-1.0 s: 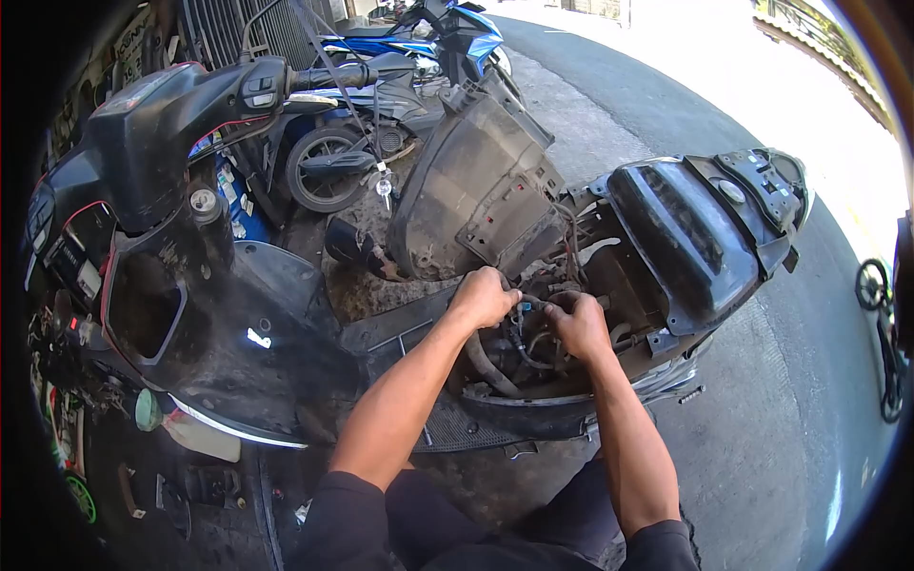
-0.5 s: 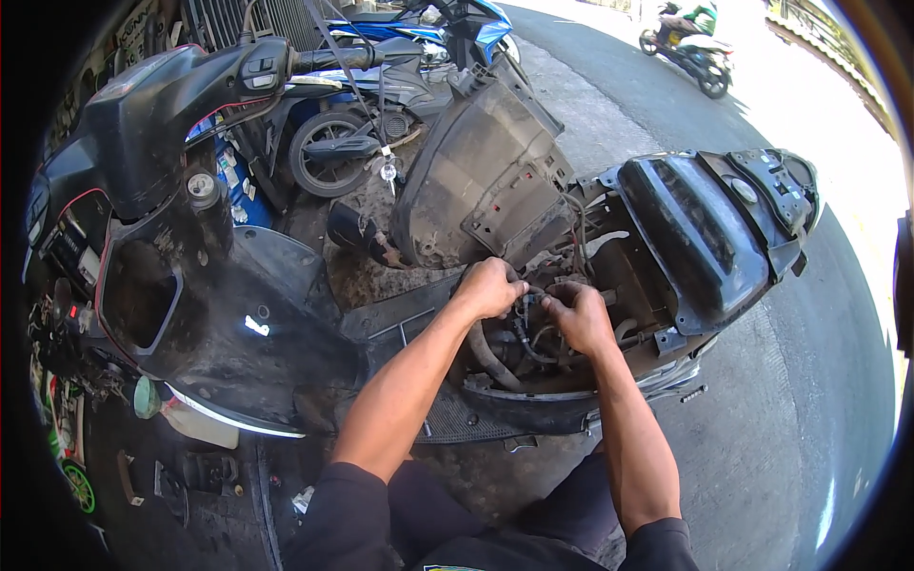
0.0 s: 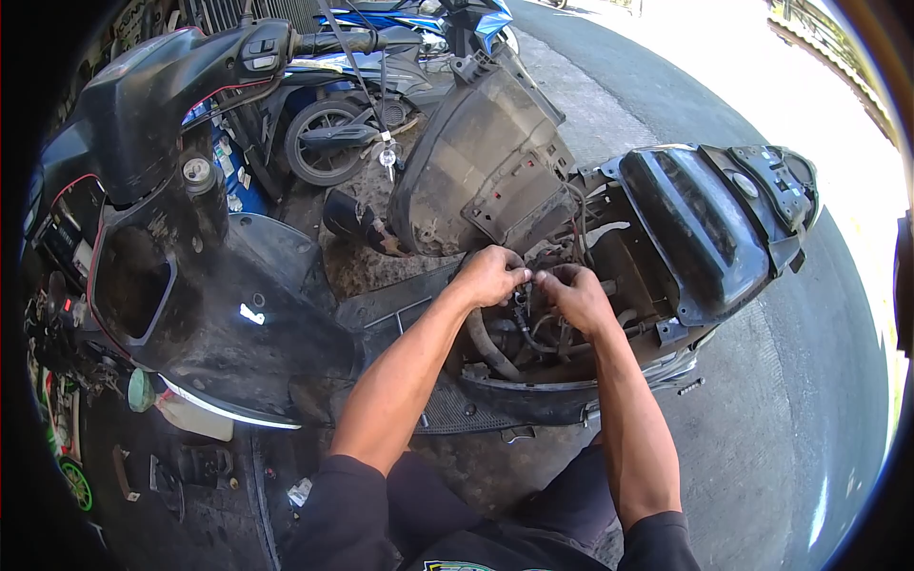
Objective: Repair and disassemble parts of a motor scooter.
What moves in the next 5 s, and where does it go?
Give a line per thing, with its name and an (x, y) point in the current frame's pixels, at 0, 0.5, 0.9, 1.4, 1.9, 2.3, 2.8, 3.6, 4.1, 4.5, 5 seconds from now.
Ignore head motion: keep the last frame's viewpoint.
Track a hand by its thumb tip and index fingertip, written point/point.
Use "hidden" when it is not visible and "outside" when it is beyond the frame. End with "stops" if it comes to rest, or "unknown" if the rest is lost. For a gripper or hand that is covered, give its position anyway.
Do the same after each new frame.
left hand: (528, 276)/(521, 280) (529, 273)/(523, 281) (525, 270)/(523, 279) (529, 276)/(525, 286) (537, 279)/(523, 285) (525, 280)/(524, 279) (523, 280)/(524, 276) (525, 289)/(527, 284) (516, 291)/(519, 289) (516, 291)/(517, 287) (512, 302)/(514, 290)
right hand: (542, 273)/(545, 279) (534, 228)/(539, 255) (532, 222)/(542, 260) (529, 245)/(544, 262) (548, 293)/(544, 283) (551, 298)/(544, 286) (546, 297)/(535, 283) (549, 309)/(536, 292) (547, 303)/(540, 292) stops

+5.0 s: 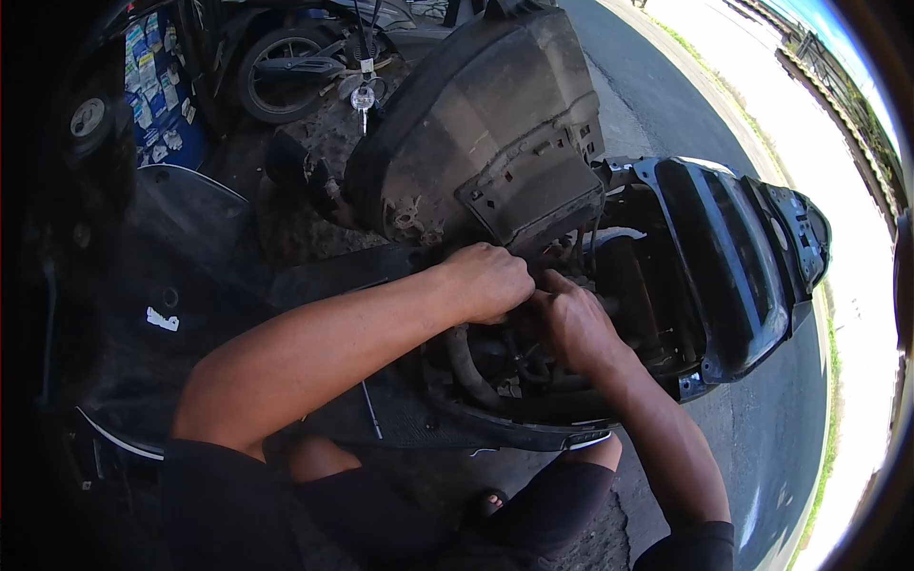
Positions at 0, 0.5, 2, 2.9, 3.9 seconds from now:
black rubber hose with connector: (538, 287) (514, 290) (514, 285) (518, 286) (528, 275)
left hand: (498, 309)/(502, 294) (495, 313)/(492, 293) (491, 311)/(496, 283) (506, 302)/(506, 271) (513, 308)/(504, 283)
right hand: (545, 317)/(537, 305) (536, 316)/(526, 305) (533, 320)/(525, 294) (541, 289)/(543, 273) (539, 271)/(544, 258)

